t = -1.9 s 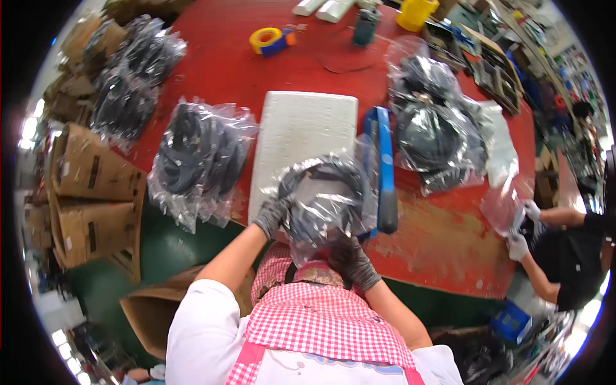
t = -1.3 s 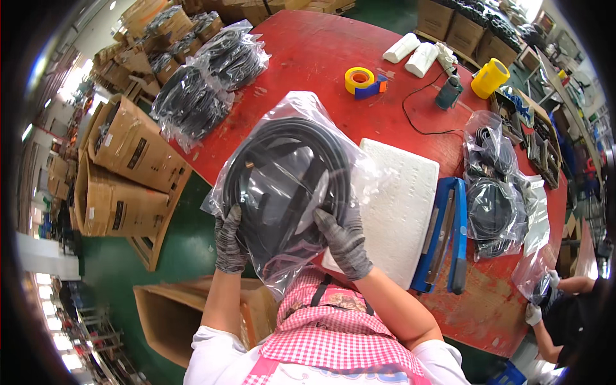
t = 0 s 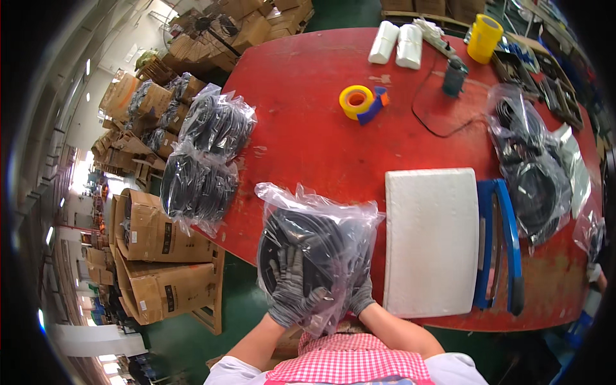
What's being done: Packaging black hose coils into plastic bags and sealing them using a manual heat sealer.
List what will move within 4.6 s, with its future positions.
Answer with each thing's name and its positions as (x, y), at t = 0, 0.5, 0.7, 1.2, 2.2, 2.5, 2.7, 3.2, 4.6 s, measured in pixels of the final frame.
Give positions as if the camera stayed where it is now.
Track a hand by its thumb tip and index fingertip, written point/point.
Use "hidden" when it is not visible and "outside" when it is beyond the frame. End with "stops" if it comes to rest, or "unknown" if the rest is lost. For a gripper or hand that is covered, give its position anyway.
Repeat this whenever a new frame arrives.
bagged black hose coil: (300, 255) (269, 155) (266, 138) (268, 138) (261, 134) stops
stack of bagged hose coils: (332, 258) (294, 168) (284, 151) (291, 150) (312, 158) stops
bagged black hose coil: (534, 195) (534, 195) (534, 195) (534, 195) (546, 143) (570, 224) (397, 309) (445, 294) (447, 252)
left hand: (319, 282)/(290, 247) (279, 172)/(265, 147) (272, 139)/(260, 125) (297, 170)/(287, 147) (423, 318)/(421, 291) (433, 284)/(433, 269) (397, 313)/(403, 280) (427, 267)/(427, 267) (424, 235)/(428, 237)
right hand: (362, 263)/(350, 251) (327, 185)/(308, 181) (323, 171)/(305, 169) (475, 315)/(443, 313) (547, 174)/(548, 169) unknown

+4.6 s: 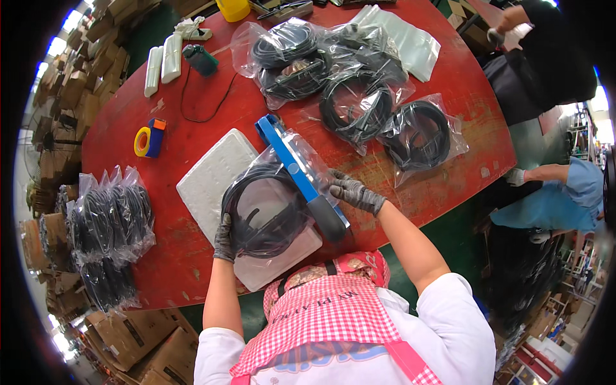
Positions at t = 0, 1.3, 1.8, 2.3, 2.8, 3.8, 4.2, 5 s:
bagged black hose coil: (269, 209) (271, 209) (267, 210) (270, 209) (270, 208) (257, 220) (248, 251) (197, 274)
bagged black hose coil: (419, 136) (419, 136) (419, 136) (419, 136) (419, 136) (411, 143) (416, 143) (326, 202)
left hand: (225, 215)/(239, 210) (228, 220)/(235, 218) (229, 219)/(235, 215) (229, 219)/(235, 217) (231, 218)/(236, 217) (225, 232)/(234, 224) (217, 282)/(219, 268) (225, 277)/(229, 263)
right hand: (331, 190)/(324, 184) (323, 219)/(319, 199) (323, 218)/(319, 199) (323, 218)/(319, 199) (324, 218)/(320, 197) (451, 139)/(440, 138) (454, 144)/(448, 142) (477, 247)/(473, 222)

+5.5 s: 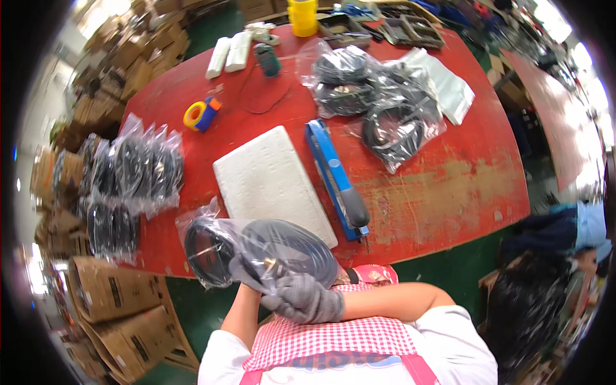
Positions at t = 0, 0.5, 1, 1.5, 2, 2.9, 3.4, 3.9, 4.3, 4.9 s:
bagged black hose coil: (287, 255) (279, 250) (304, 210) (295, 207) (295, 204) (298, 205) (299, 200) (313, 200) (318, 201) (304, 201)
blue manual heat sealer: (337, 180) (337, 180) (337, 180) (337, 180) (337, 180) (342, 168) stops
left hand: (246, 243)/(260, 232) (246, 255)/(262, 248) (267, 214)/(270, 209) (264, 210)/(261, 204) (264, 210)/(263, 198) (263, 215)/(272, 208) (261, 215)/(263, 212) (268, 217)/(277, 210) (275, 212)/(281, 212) (270, 209)/(279, 206)
right hand: (275, 299)/(263, 294) (320, 269)/(315, 270) (369, 220)/(365, 234) (366, 178)/(367, 188) (335, 141)/(342, 152) (350, 215)/(356, 189) (370, 192)/(370, 189) (365, 197)/(365, 200) (373, 202)/(374, 207) (360, 189)/(362, 197)

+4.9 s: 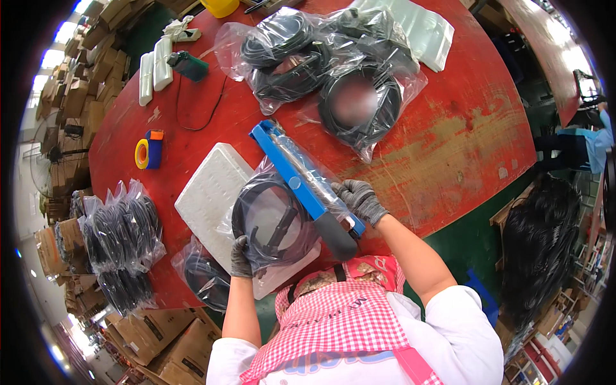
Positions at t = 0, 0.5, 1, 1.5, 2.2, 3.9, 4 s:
bagged black hose coil: (276, 219) (278, 217) (275, 217) (273, 217) (276, 213) (219, 297) (221, 300)
blue manual heat sealer: (307, 188) (298, 179) (304, 175) (305, 172) (306, 175) (311, 184) (311, 184)
left hand: (245, 237)/(255, 227) (244, 236)/(249, 231) (247, 232)/(247, 221) (261, 263)/(243, 259) (297, 231)/(297, 236) (225, 317)/(224, 302) (223, 318)/(224, 303)
right hand: (334, 188)/(340, 194) (319, 225)/(321, 188) (338, 225)/(332, 204) (339, 221)/(334, 201) (341, 217)/(335, 197) (236, 296)/(235, 282) (235, 299)/(234, 286)

